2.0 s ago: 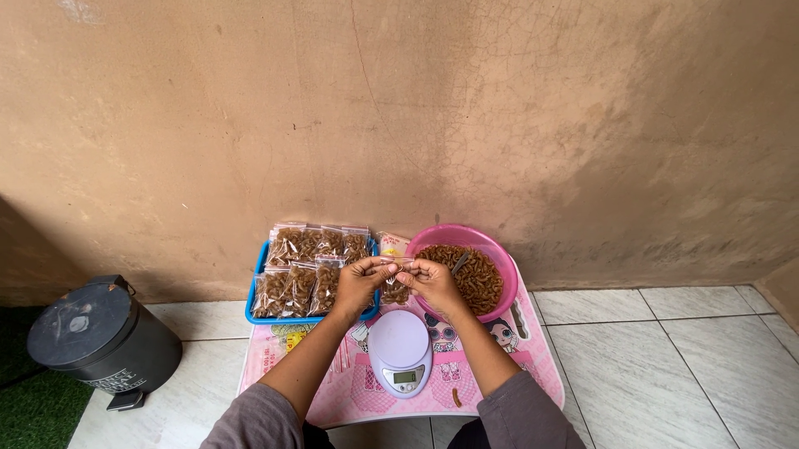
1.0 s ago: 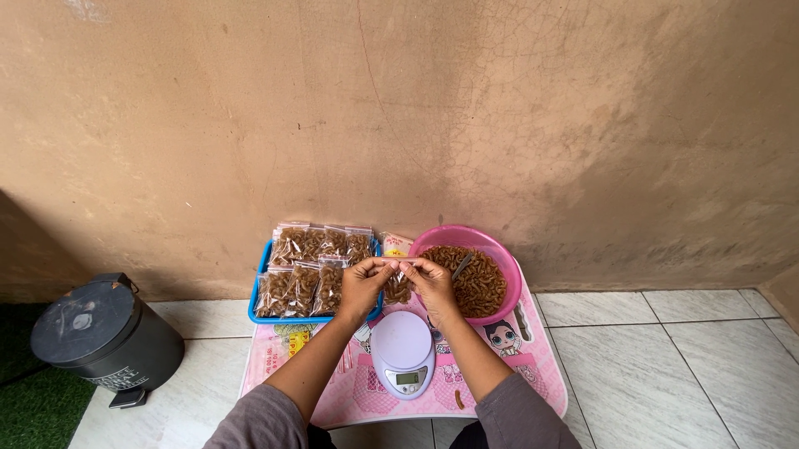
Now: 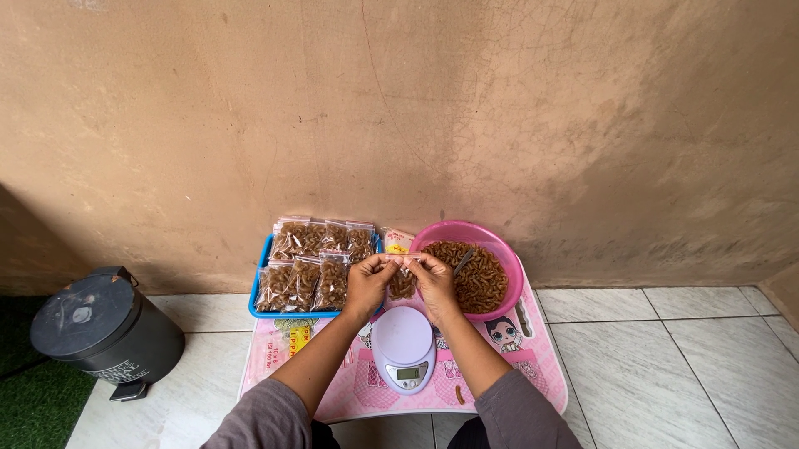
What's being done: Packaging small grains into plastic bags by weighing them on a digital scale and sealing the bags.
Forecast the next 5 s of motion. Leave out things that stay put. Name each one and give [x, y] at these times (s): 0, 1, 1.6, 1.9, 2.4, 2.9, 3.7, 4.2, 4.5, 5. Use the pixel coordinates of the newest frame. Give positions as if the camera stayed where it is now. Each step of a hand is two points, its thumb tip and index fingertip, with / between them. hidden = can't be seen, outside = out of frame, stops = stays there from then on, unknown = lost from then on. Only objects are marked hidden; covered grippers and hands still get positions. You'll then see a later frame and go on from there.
filled clear zip bag of brown snacks: [401, 279] [394, 279] [350, 289] [296, 290] [275, 284] stops
left hand: [403, 259]/[403, 260] [381, 261]/[388, 265] [346, 284]/[342, 280] [286, 288]/[282, 280] [260, 280]/[256, 272] [253, 277]/[250, 274] [284, 323]/[285, 326] [313, 355]/[316, 352] [311, 373]/[315, 362] [315, 368]/[320, 359]
right hand: [407, 260]/[406, 259] [410, 265]/[405, 261] [358, 286]/[359, 280] [298, 290]/[308, 275] [273, 281]/[282, 272] [310, 301]/[311, 294] [346, 350]/[338, 335] [352, 353]/[345, 348] [337, 372]/[329, 345] [346, 350]/[345, 341]

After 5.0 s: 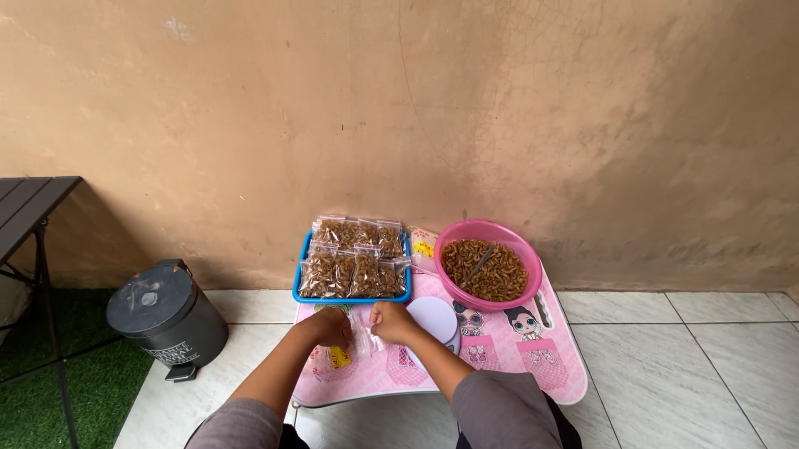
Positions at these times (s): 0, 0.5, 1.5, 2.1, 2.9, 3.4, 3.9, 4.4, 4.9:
small clear zip bag: [365, 327] [402, 283] [436, 258] [432, 257] [429, 258] [431, 262] [427, 257] stops
left hand: [345, 348]/[349, 342] [388, 300]/[382, 298] [432, 252]/[432, 254] [424, 252]/[426, 253] [439, 273]/[437, 240] [441, 274]/[439, 247] [434, 268]/[429, 245] [432, 268]/[427, 246] [426, 273]/[426, 241]
right hand: [373, 333]/[372, 325] [415, 279]/[420, 270] [438, 248]/[444, 242] [442, 250]/[443, 245] [443, 258]/[431, 252] [444, 261]/[436, 260] [486, 263]/[486, 257] [476, 261]/[481, 266] [488, 256]/[488, 254]

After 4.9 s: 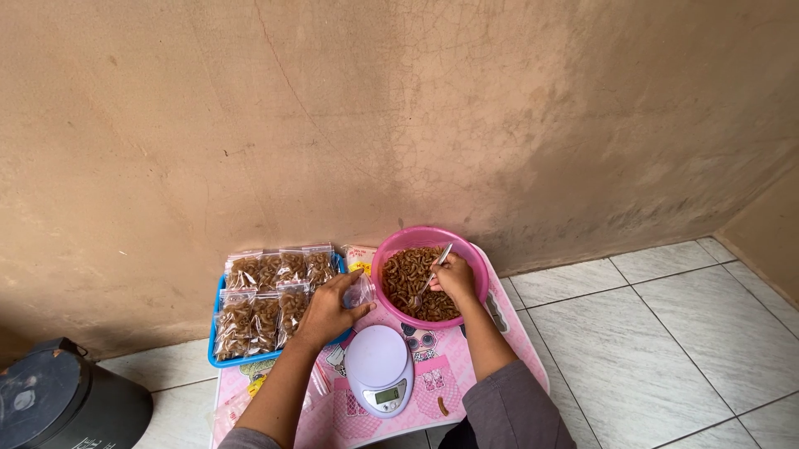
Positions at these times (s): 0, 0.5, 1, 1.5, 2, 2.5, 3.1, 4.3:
metal spoon: [432, 273] [436, 276] [430, 278] [424, 271] [417, 271] [414, 270] [433, 274] [418, 275]
left hand: [367, 311]/[361, 274] [373, 316]/[365, 282] [376, 316]/[368, 286] [377, 317]/[370, 288] [379, 317]/[370, 288] [379, 317]/[369, 288] [377, 310]/[368, 285] [383, 317]/[371, 285]
right hand: [436, 268]/[435, 264] [447, 258]/[444, 259] [447, 260]/[443, 265] [444, 252]/[440, 254] [436, 252]/[432, 252] [433, 251]/[429, 252] [448, 255]/[444, 255] [435, 256]/[431, 258]

